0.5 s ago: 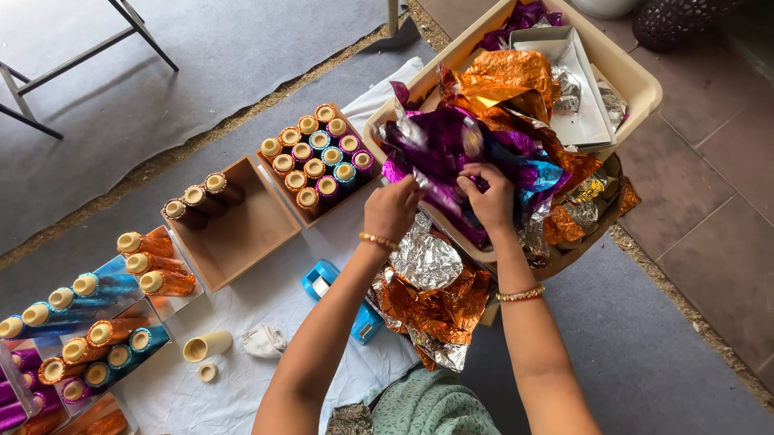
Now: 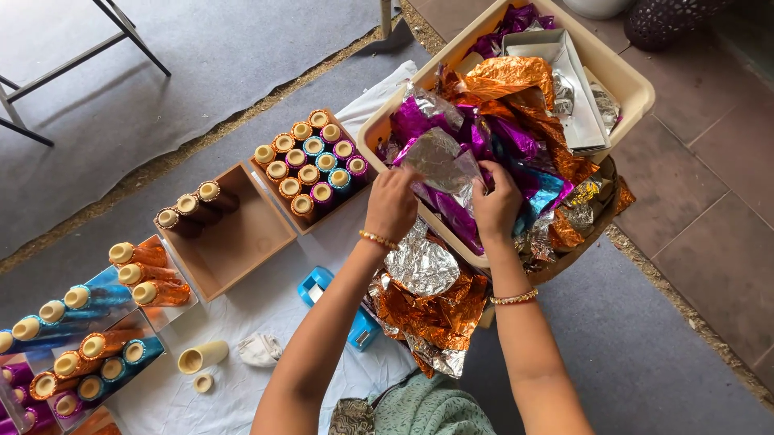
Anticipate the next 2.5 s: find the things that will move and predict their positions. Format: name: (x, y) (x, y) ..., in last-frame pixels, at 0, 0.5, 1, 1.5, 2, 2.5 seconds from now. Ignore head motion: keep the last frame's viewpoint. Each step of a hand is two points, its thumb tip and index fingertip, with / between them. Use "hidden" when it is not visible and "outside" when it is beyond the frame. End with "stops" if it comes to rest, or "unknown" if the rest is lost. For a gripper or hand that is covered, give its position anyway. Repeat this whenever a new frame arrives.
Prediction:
left hand: (408, 192)/(420, 177) (424, 176)/(426, 173) (419, 181)/(422, 176) (425, 186)/(427, 187) (415, 182)/(430, 178) (429, 201)/(435, 181)
right hand: (475, 178)/(482, 164) (449, 198)/(447, 194) (469, 187)/(468, 187) (453, 210)/(445, 202) (456, 210)/(434, 203) (453, 196)/(449, 186)

